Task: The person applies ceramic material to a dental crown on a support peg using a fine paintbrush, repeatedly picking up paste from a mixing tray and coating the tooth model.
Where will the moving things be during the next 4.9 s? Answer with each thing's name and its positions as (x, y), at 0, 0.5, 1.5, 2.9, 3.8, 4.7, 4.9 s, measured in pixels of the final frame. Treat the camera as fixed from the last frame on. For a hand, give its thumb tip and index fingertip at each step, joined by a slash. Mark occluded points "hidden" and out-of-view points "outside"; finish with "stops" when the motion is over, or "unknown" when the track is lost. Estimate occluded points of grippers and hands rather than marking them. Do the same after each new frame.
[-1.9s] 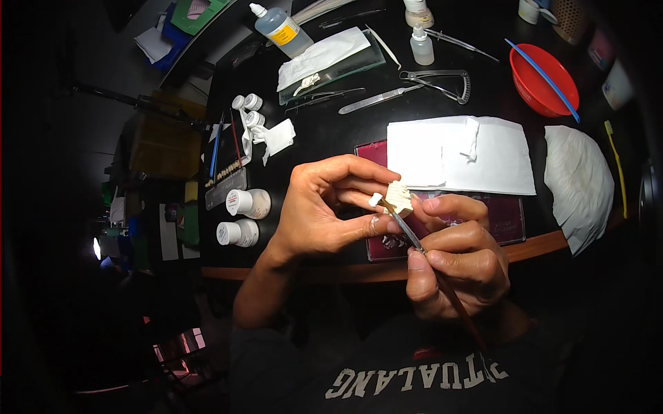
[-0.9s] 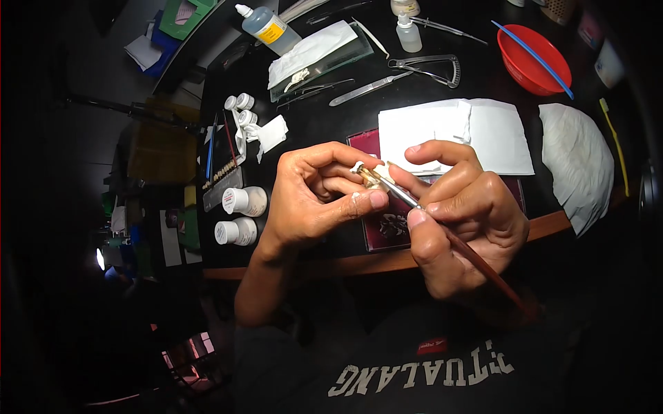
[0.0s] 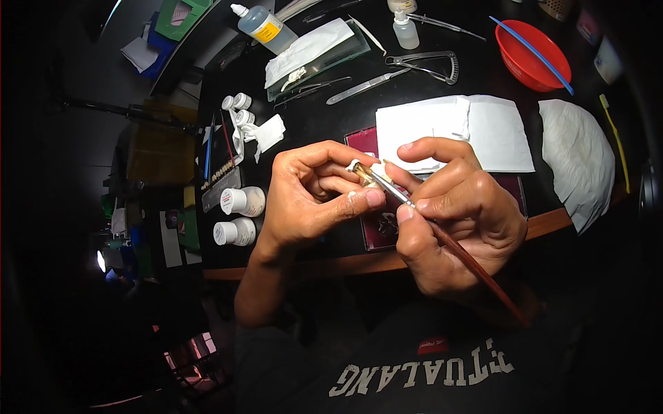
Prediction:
fine paintbrush with red-brown handle: (440, 234) (439, 233) (440, 233) (618, 130) (621, 210) (463, 214) (456, 232)
left hand: (376, 193)/(372, 163) (375, 195)/(373, 163) (374, 196)/(372, 164) (380, 203)/(380, 151) (377, 193)/(379, 153) (376, 187)/(372, 143) (376, 185)/(370, 143)
right hand: (414, 207)/(424, 208) (415, 205)/(423, 206) (417, 207)/(427, 207) (587, 99)/(587, 90) (615, 196)/(616, 192) (447, 213)/(443, 185) (428, 216)/(443, 206)

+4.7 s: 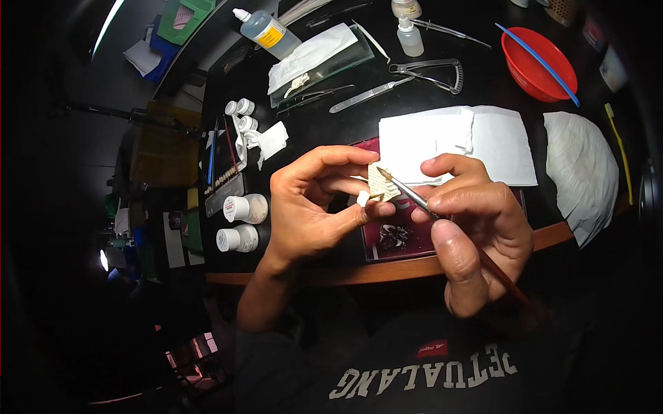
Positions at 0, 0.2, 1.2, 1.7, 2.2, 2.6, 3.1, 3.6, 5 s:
fine paintbrush with red-brown handle: (461, 236) (453, 252) (435, 264) (432, 268) (430, 268) (432, 265) (434, 258) (434, 261) (438, 268)
left hand: (377, 202)/(373, 158) (377, 200)/(372, 157) (381, 200)/(380, 161) (380, 205)/(374, 161) (382, 203)/(377, 160) (382, 203)/(377, 162) (376, 202)/(380, 163) (374, 204)/(380, 165) (377, 217)/(375, 172)
right hand: (446, 234)/(442, 208) (427, 234)/(441, 227) (406, 243)/(425, 241) (402, 244)/(420, 242) (401, 245)/(419, 243) (403, 242)/(421, 240) (403, 241)/(420, 236) (400, 242)/(417, 237) (405, 243)/(430, 242)

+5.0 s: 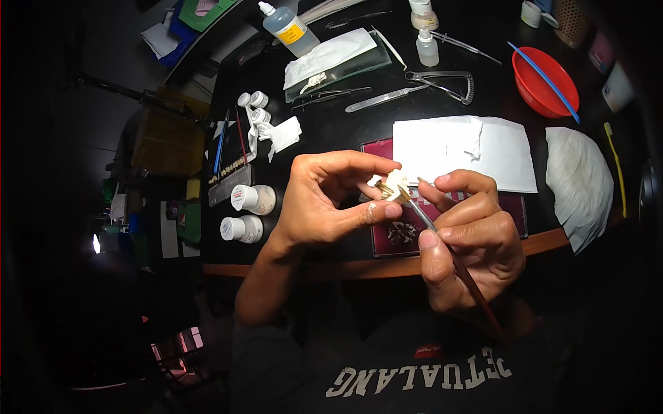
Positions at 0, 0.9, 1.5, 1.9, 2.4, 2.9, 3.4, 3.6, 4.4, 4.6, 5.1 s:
fine paintbrush with red-brown handle: (453, 256) (485, 262) (439, 277) (435, 275) (451, 266) (441, 276) (434, 277) (434, 277) (441, 278) (444, 267) (425, 259)
cream honeycomb tray with dental crown on pegs: (395, 187) (370, 160) (365, 161) (368, 162) (373, 169) (373, 165) (372, 167) (371, 167) (374, 167) (377, 171) (384, 173)
left hand: (393, 210)/(394, 167) (371, 185)/(372, 143) (368, 185)/(366, 142) (369, 184)/(369, 142) (377, 191)/(373, 152) (377, 186)/(372, 149) (377, 187)/(369, 150) (381, 187)/(369, 154) (377, 188)/(372, 148) (381, 191)/(375, 149) (387, 194)/(381, 152)
right hand: (422, 233)/(447, 231) (469, 240)/(476, 242) (425, 255)/(427, 257) (422, 252)/(421, 254) (434, 245)/(439, 246) (429, 254)/(434, 257) (423, 255)/(424, 255) (422, 254)/(423, 254) (424, 252)/(428, 252) (430, 247)/(438, 245) (403, 227)/(413, 225)

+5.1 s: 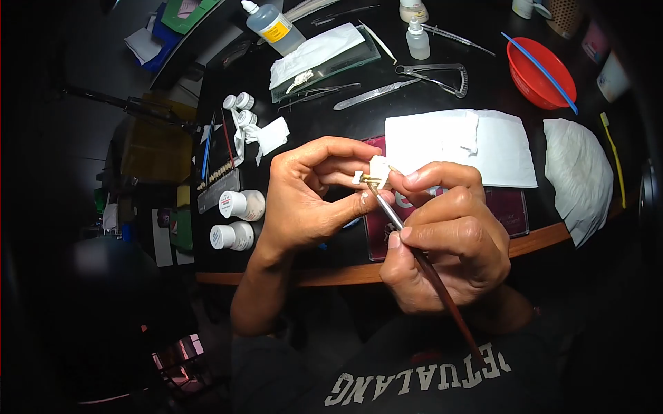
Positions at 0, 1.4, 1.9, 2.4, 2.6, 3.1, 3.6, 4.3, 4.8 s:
fine paintbrush with red-brown handle: (426, 266) (417, 266) (417, 266) (416, 265) (416, 264) (420, 266) (459, 273) (439, 285) (460, 267)
right hand: (401, 232)/(413, 231) (398, 233)/(406, 237) (396, 234)/(408, 237) (394, 233)/(406, 236) (396, 232)/(407, 235) (398, 230)/(410, 232) (443, 246)/(453, 249) (423, 262)/(428, 259) (438, 249)/(454, 250)

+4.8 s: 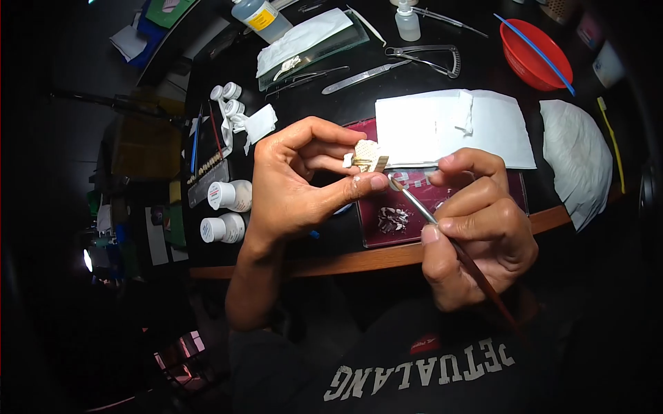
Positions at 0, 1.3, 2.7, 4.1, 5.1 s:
fine paintbrush with red-brown handle: (460, 252) (433, 247) (432, 236) (436, 224) (436, 248)
right hand: (435, 232)/(453, 233) (400, 212)/(419, 212) (405, 205)/(421, 205) (406, 193)/(422, 187) (408, 215)/(422, 210)

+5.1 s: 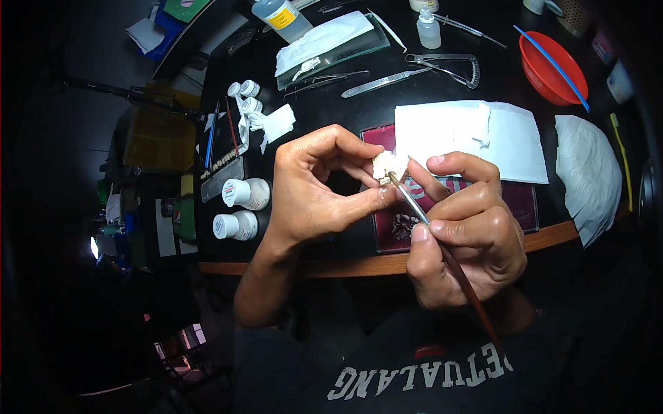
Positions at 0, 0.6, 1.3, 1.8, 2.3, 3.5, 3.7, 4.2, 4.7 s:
fine paintbrush with red-brown handle: (450, 259) (448, 261) (447, 255) (449, 263) (448, 258) (448, 254) (448, 253) (479, 256) (449, 286)
cream honeycomb tray with dental crown on pegs: (390, 168) (389, 167) (389, 167) (388, 168) (389, 167) (389, 167) (389, 167) (381, 160) (375, 152)
left hand: (393, 193)/(378, 159) (393, 194)/(377, 157) (395, 191)/(378, 158) (394, 196)/(377, 157) (392, 194)/(377, 158) (391, 193)/(376, 158) (389, 192)/(376, 158) (387, 182)/(375, 141) (384, 176)/(371, 134)
right hand: (424, 225)/(439, 222) (423, 224)/(438, 224) (423, 221)/(439, 223) (423, 226)/(438, 225) (424, 222)/(439, 221) (423, 220)/(439, 221) (423, 220)/(439, 221) (451, 234)/(472, 233) (436, 263)/(435, 259)

